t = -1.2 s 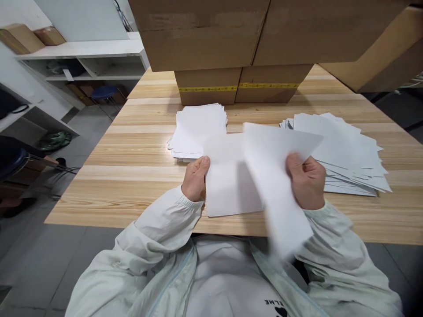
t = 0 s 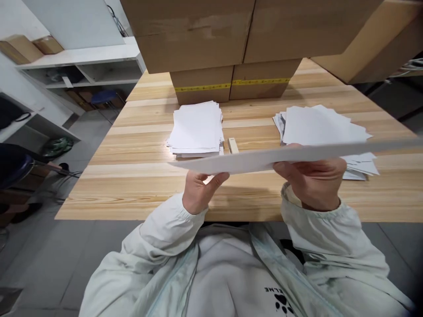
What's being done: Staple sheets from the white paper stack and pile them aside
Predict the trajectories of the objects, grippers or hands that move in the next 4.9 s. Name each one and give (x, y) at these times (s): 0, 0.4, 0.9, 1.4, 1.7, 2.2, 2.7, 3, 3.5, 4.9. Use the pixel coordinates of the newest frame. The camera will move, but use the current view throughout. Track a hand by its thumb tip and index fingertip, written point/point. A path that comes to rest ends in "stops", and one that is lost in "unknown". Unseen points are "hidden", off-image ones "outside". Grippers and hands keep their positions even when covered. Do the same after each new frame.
white paper sheets: (258, 159) (252, 168) (257, 168) (253, 173) (258, 202) (265, 201) (268, 199) (265, 200) (264, 206) (312, 128)
left hand: (228, 171)/(224, 172) (233, 175)/(231, 170) (237, 177)/(234, 170) (234, 175)/(234, 170) (242, 193)/(217, 166) (239, 190)/(247, 185) (239, 184)/(247, 181) (239, 184)/(246, 180) (241, 184)/(246, 179) (202, 150)/(202, 138)
right hand: (272, 167)/(275, 160) (259, 173)/(264, 165) (269, 173)/(273, 170) (272, 174)/(271, 179) (271, 186)/(266, 184) (273, 178)/(266, 174) (279, 169)/(277, 157) (237, 125)/(231, 122) (217, 134)/(212, 130) unknown

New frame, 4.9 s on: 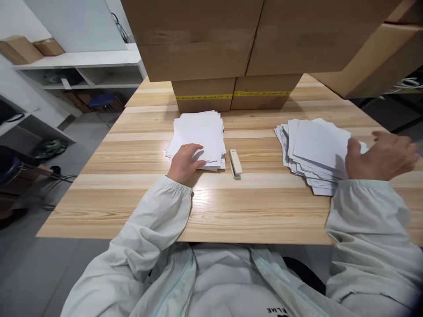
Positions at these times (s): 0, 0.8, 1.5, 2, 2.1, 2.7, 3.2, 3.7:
left hand: (202, 162)/(203, 149) (203, 163)/(202, 146) (199, 157)/(202, 154) (209, 161)/(208, 160) (209, 161)/(208, 160) (209, 161)/(207, 160) (209, 160)/(208, 161) (198, 157)/(198, 159)

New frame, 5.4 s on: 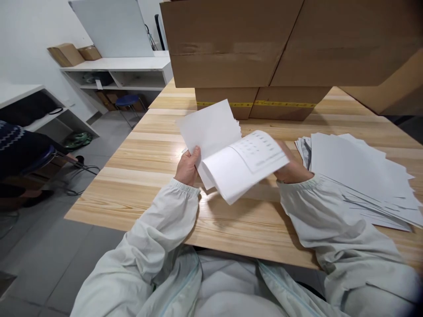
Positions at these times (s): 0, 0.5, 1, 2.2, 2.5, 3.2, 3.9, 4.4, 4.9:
white paper sheets: (228, 153) (222, 154) (254, 169) (288, 244) (288, 233) (288, 229) (284, 233) (288, 249) (314, 216)
left hand: (203, 145)/(203, 144) (201, 144)/(206, 143) (235, 181)/(228, 168) (278, 228)/(248, 192) (275, 230)/(269, 215) (261, 217)/(266, 206) (259, 215)/(265, 206) (267, 231)/(278, 229) (247, 171)/(256, 167)

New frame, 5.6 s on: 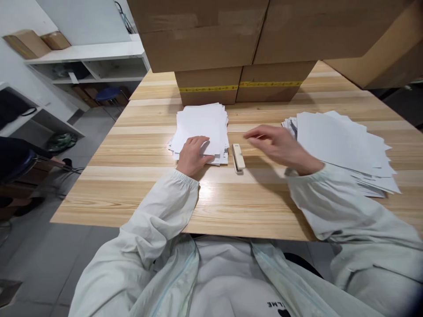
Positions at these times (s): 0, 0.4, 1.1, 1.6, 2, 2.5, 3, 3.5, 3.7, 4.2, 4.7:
white paper sheets: (200, 128) (198, 128) (199, 127) (199, 127) (199, 127) (199, 126) (253, 144) (244, 172) (243, 171) (240, 173) (240, 173)
left hand: (209, 157)/(209, 140) (208, 150)/(206, 141) (190, 139)/(192, 137) (187, 141)/(187, 123) (207, 148)/(208, 143) (205, 150)/(210, 148) (221, 174)/(225, 161) (223, 158)/(219, 158) (223, 159)/(216, 151) (219, 164)/(205, 143) (219, 163)/(209, 148)
right hand: (251, 139)/(246, 139) (220, 152)/(216, 146) (219, 152)/(220, 143) (218, 155)/(214, 150) (220, 143)/(219, 147) (226, 118)/(221, 129) (261, 144)/(256, 141) (260, 172)/(260, 156) (261, 175)/(270, 154) (261, 176)/(267, 154) (262, 176)/(267, 155)

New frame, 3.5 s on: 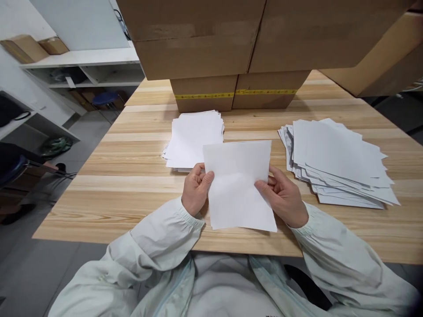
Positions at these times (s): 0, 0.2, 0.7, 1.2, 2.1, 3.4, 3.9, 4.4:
white paper sheets: (239, 185) (238, 184) (236, 186) (236, 186) (236, 187) (236, 180) (235, 184) (245, 198)
left hand: (218, 170)/(214, 168) (217, 171)/(211, 160) (214, 175)/(200, 152) (214, 174)/(204, 158) (214, 173)/(197, 153) (216, 175)/(223, 174) (220, 177)/(202, 150) (221, 182)/(206, 156)
right hand: (256, 183)/(256, 166) (257, 186)/(267, 164) (258, 186)/(264, 164) (258, 187)/(264, 164) (259, 187)/(264, 164) (305, 168)/(293, 172) (312, 164)/(302, 169) (267, 174)/(268, 181)

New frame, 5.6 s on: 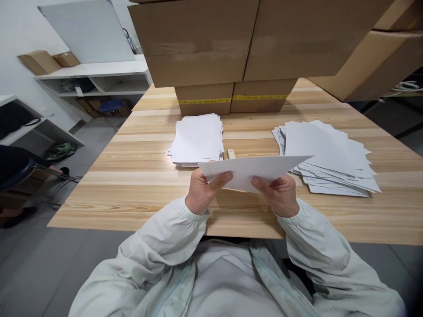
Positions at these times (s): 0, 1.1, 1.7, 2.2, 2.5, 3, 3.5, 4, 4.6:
white paper sheets: (246, 171) (272, 214) (264, 209) (257, 209) (260, 212) (256, 196) (322, 136) (303, 135) (303, 135)
left hand: (233, 173)/(230, 172) (246, 206)/(248, 197) (242, 201)/(246, 191) (241, 197)/(243, 189) (242, 196)/(243, 188) (230, 200)/(238, 194) (200, 148)/(202, 140) (202, 159)/(204, 148) (185, 145)/(183, 133)
right hand: (249, 179)/(249, 173) (272, 192)/(263, 185) (282, 154)/(277, 148) (216, 146)/(213, 141) (213, 148)/(210, 141) (276, 192)/(265, 187) (330, 135)/(333, 140) (261, 137)/(258, 130) (218, 155)/(216, 153)

